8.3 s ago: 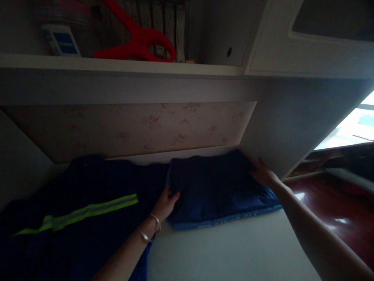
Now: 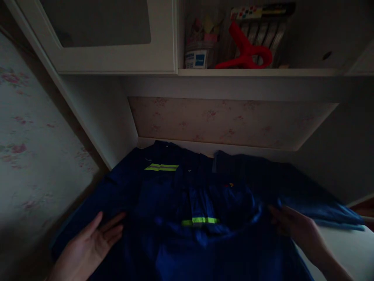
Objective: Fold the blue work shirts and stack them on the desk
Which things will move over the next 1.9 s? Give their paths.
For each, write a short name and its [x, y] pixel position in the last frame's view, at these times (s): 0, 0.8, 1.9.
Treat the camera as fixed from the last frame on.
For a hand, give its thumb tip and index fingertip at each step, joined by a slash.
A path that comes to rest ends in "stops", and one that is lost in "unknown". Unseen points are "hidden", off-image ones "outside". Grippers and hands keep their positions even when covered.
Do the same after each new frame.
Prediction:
navy work shirt with reflective stripe: [202, 234] [190, 213] [268, 176]
left hand: [110, 213]/[114, 210] [128, 213]/[131, 214] [220, 165]/[212, 163]
right hand: [262, 201]/[266, 211] [243, 198]/[245, 187] [316, 167]/[315, 161]

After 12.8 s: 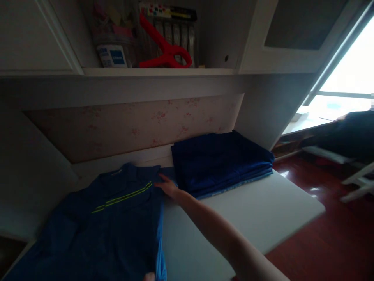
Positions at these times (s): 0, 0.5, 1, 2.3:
lighter blue short-sleeved work shirt: [108, 230] [157, 229] [169, 231] [164, 231]
right hand: [156, 183]/[158, 173] [192, 161]/[196, 149] [207, 170]/[206, 164] [208, 166]/[210, 165]

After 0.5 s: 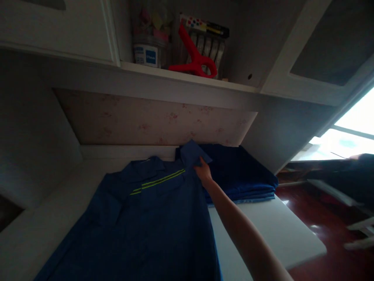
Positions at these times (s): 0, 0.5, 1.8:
lighter blue short-sleeved work shirt: [146, 226] [156, 232] [151, 231]
right hand: [194, 167]/[199, 156] [206, 180]/[206, 173] [208, 176]/[210, 174]

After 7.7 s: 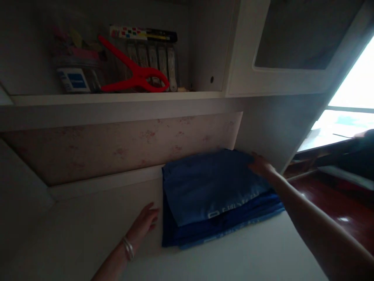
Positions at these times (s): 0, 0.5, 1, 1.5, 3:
left hand: [159, 208]/[156, 204] [117, 255]/[120, 254] [118, 255]/[110, 271] [120, 256]/[114, 269] [163, 195]/[158, 192]

